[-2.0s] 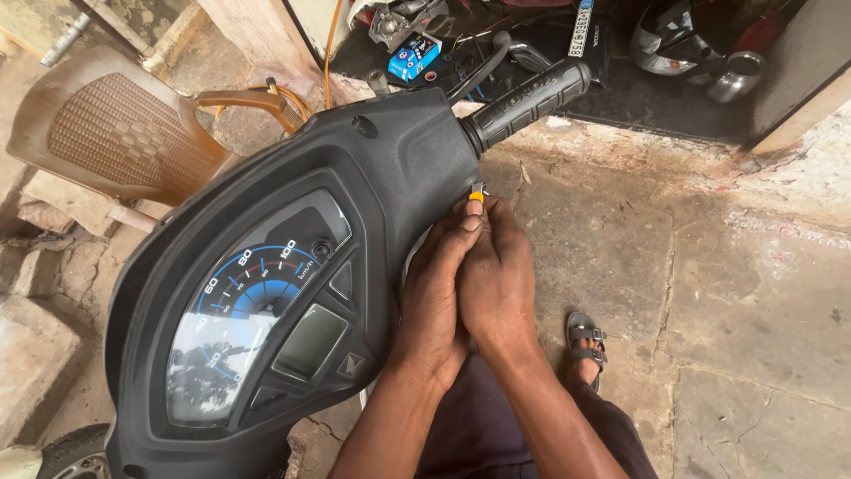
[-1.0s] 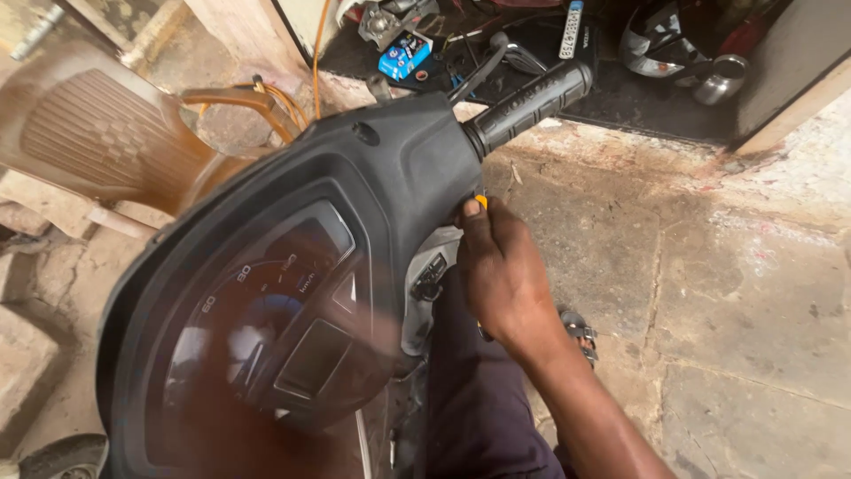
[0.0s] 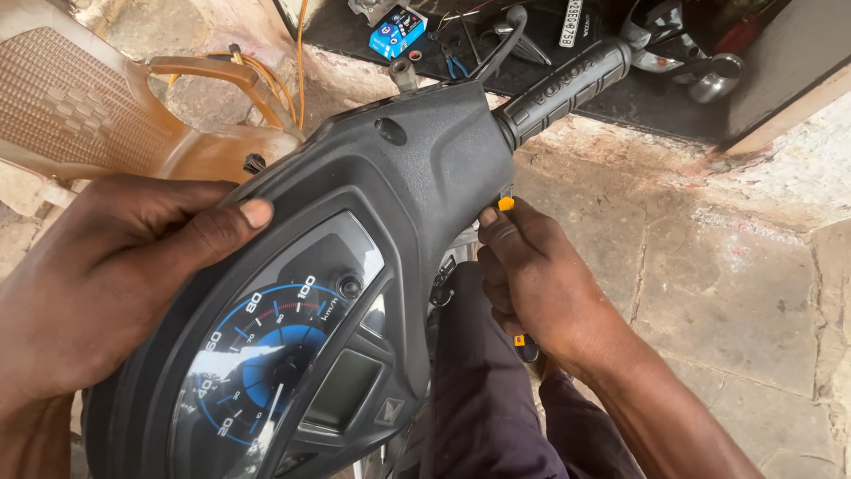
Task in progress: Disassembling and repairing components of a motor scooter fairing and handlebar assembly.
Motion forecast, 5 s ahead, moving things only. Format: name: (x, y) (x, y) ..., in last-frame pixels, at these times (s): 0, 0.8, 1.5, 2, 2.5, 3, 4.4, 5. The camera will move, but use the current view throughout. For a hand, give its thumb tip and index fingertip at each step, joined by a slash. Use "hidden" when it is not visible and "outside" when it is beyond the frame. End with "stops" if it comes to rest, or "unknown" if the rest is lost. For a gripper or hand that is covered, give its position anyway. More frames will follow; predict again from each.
left hand: (248, 219)/(265, 257) (254, 211)/(249, 266) (259, 205)/(268, 249) (258, 208)/(269, 249) (256, 212)/(252, 258) (261, 208)/(257, 264) (254, 212)/(251, 265) (259, 212)/(232, 277)
right hand: (486, 209)/(480, 249) (486, 214)/(474, 247) (481, 222)/(479, 247) (479, 224)/(474, 248) (485, 223)/(478, 247) (482, 230)/(481, 250) (482, 219)/(485, 245) (487, 222)/(491, 250)

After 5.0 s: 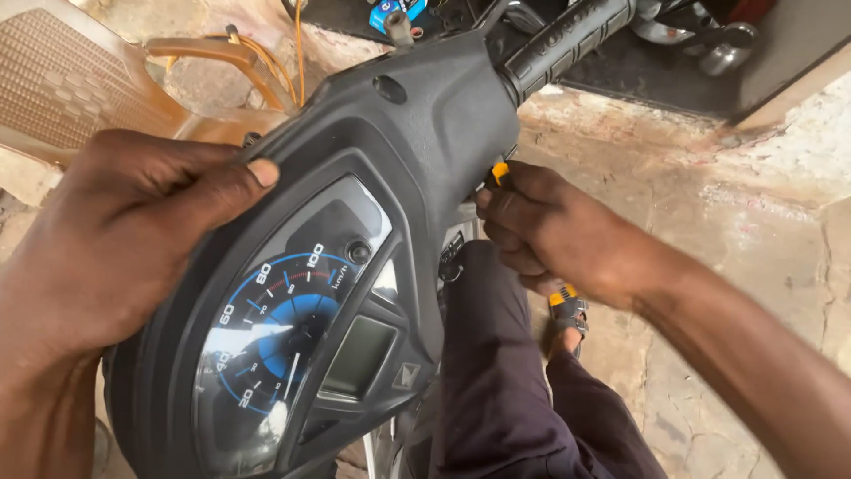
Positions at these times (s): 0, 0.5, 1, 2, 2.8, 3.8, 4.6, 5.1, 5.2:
yellow and black utility knife: (500, 172) (504, 176) (501, 180) (524, 215) (570, 323) (651, 471) (581, 307) (580, 314) (577, 315)
black scooter handlebar assembly with speedometer: (306, 283) (302, 287) (299, 291) (292, 295) (310, 323) (315, 302) (318, 295) stops
left hand: (256, 180)/(231, 246) (253, 181)/(232, 245) (250, 183)/(226, 244) (268, 194)/(272, 229) (358, 231)/(350, 250) (378, 228)/(369, 221) (618, 357)/(548, 301) (612, 360)/(572, 309) (611, 360)/(574, 310)
right hand: (488, 191)/(492, 220) (492, 193)/(511, 227) (497, 204)/(497, 227) (511, 223)/(521, 261) (557, 323)/(561, 371) (658, 419)/(623, 432) (559, 330)/(561, 324) (549, 334)/(571, 321) (549, 335)/(572, 321)

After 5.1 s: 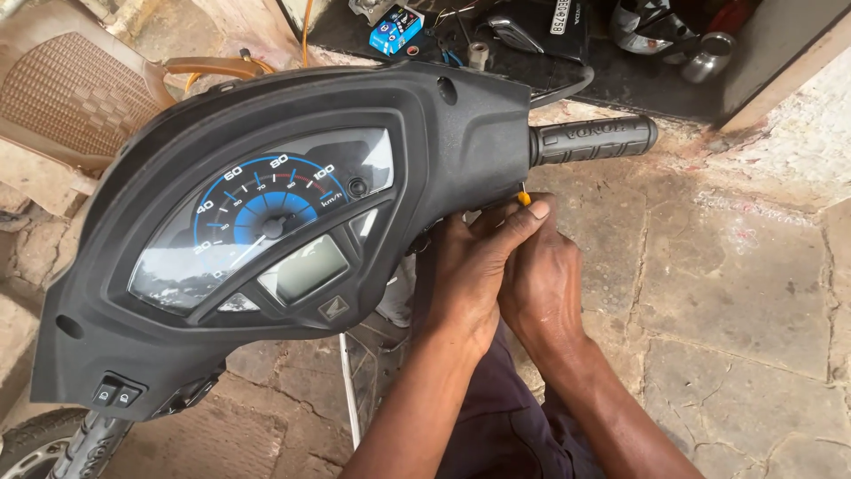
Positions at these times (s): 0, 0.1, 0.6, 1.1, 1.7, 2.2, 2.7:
yellow and black utility knife: (524, 198) (522, 200) (514, 199) hidden hidden hidden (505, 189)
left hand: (541, 212)/(517, 196) (541, 213)/(520, 197) (521, 209)/(521, 198) (515, 200)/(523, 200) (504, 204)/(498, 202) (494, 201)/(485, 201) (483, 207)/(502, 180)
right hand: (503, 230)/(522, 215) (504, 231)/(522, 215) (501, 224)/(508, 224) (508, 228)/(514, 228) (503, 245)/(502, 258) (511, 258)/(510, 257) (515, 217)/(529, 223)

